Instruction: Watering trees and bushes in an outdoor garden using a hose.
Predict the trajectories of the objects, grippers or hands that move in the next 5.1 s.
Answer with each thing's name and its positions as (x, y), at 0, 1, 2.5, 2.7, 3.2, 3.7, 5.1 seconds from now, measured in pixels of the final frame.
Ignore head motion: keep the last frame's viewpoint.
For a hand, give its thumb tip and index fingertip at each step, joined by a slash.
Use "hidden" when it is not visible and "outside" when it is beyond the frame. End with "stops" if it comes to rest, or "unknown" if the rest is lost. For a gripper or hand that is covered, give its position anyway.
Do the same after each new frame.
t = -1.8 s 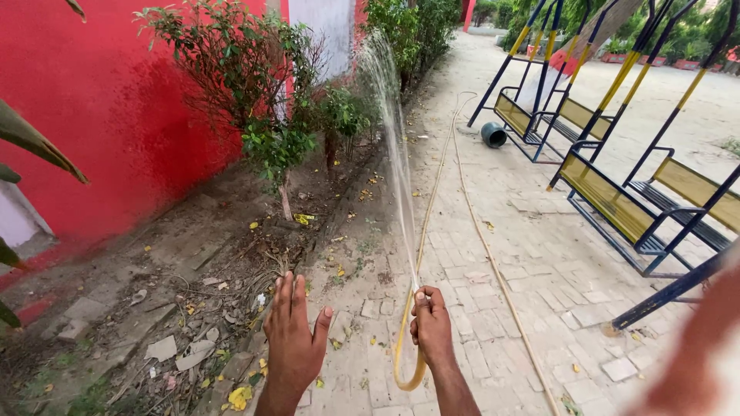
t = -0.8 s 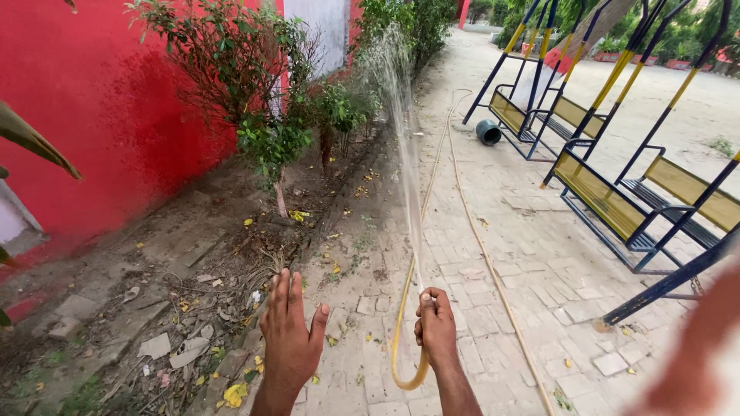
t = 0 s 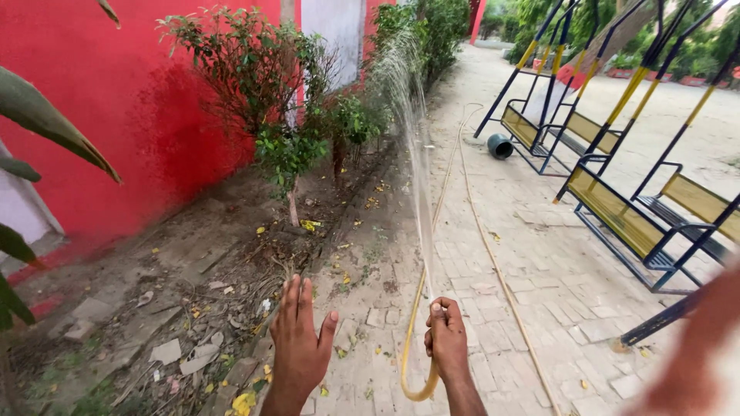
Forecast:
right hand: (436, 305)/(430, 307) (424, 315)/(418, 316) (439, 303)/(433, 304) stops

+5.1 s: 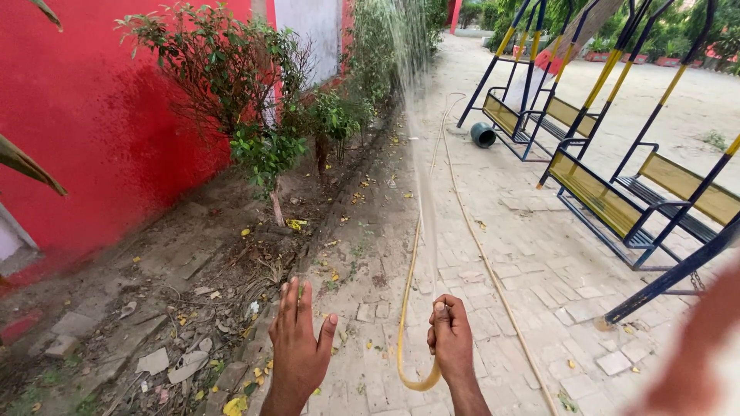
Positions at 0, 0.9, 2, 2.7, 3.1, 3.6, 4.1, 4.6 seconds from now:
right hand: (440, 304)/(432, 305) (438, 306)/(431, 306) (439, 304)/(432, 305) (435, 307)/(428, 307) (435, 306)/(429, 307) (427, 310)/(420, 311) (416, 313)/(410, 315) (393, 326)/(389, 330)

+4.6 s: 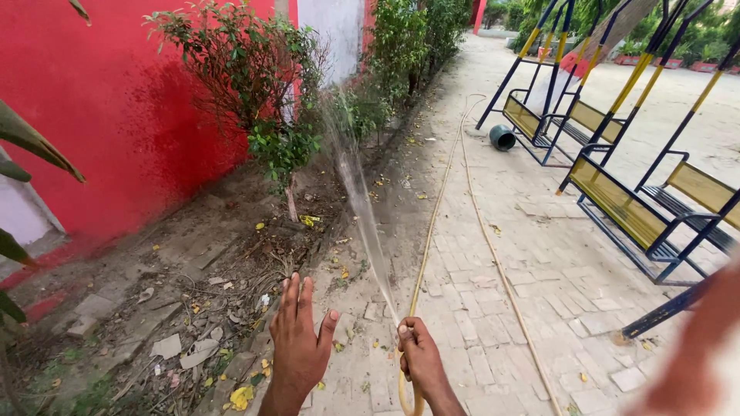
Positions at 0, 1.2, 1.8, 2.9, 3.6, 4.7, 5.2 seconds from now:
yellow garden hose: (413, 310) (415, 314) (409, 318) (412, 309) (414, 319) (408, 333) (433, 379)
left hand: (332, 312)/(305, 280) (328, 313)/(300, 281) (327, 314)/(298, 283) (321, 328)/(294, 299) (324, 330)/(296, 301) (340, 328)/(310, 297) (363, 377)/(330, 339)
right hand: (402, 327)/(398, 330) (384, 329)/(380, 333) (383, 336)/(380, 340) (388, 325)/(384, 329) (387, 334)/(383, 338) (416, 322)/(410, 324) (443, 369)/(437, 368)

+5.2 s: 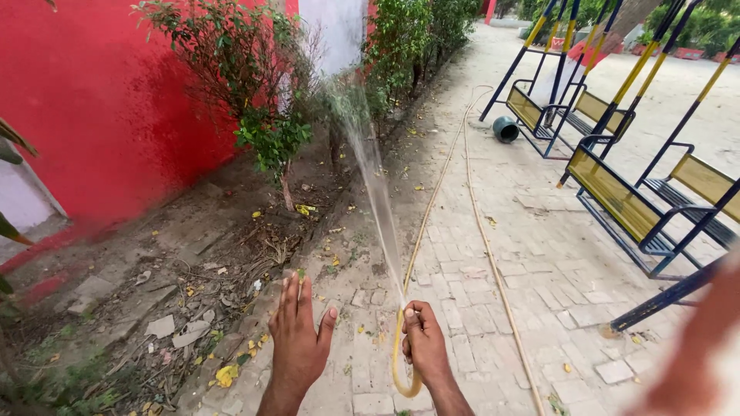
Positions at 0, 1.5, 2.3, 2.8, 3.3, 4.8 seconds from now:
yellow garden hose: (400, 320) outside outside outside outside hidden
left hand: (332, 311)/(304, 279) outside outside outside outside unknown
right hand: (409, 311)/(404, 312) outside outside outside outside unknown

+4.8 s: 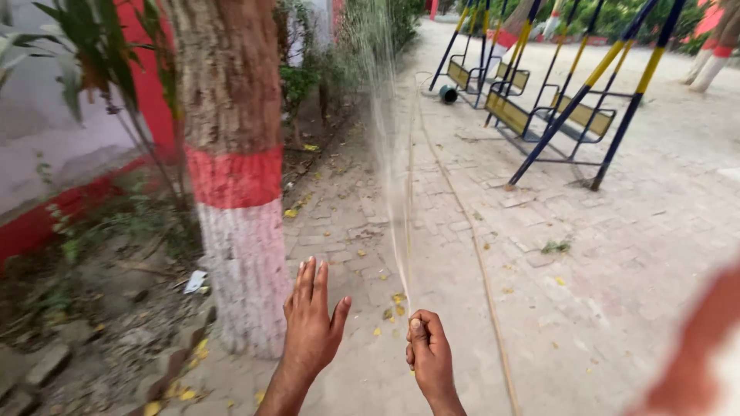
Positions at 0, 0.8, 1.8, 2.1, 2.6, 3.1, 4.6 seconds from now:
yellow garden hose: (410, 310) outside outside outside outside outside outside
left hand: (346, 300)/(320, 264) outside/(165, 414) outside outside outside outside outside
right hand: (416, 321)/(409, 322) outside outside outside outside outside outside

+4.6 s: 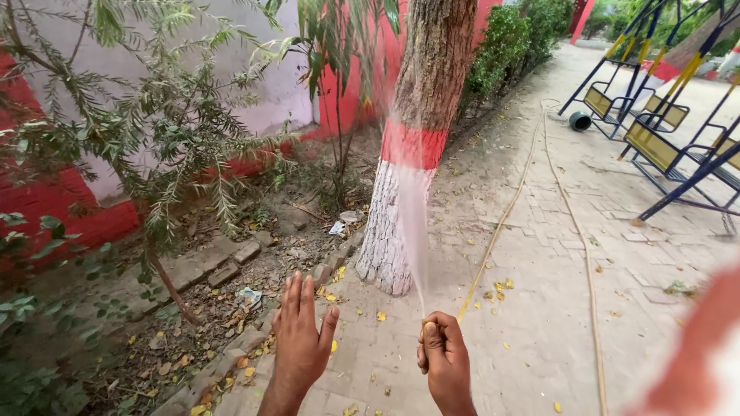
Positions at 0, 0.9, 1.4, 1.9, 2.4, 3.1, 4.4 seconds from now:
yellow garden hose: (465, 305) (452, 298) (465, 302) (453, 295) (464, 294) (455, 291) (457, 291)
right hand: (429, 326)/(422, 326) (427, 323)/(421, 322) (430, 322)/(424, 320) (429, 320)/(423, 316) (442, 318)/(436, 314) (446, 317)/(439, 315) (449, 317)/(444, 315)

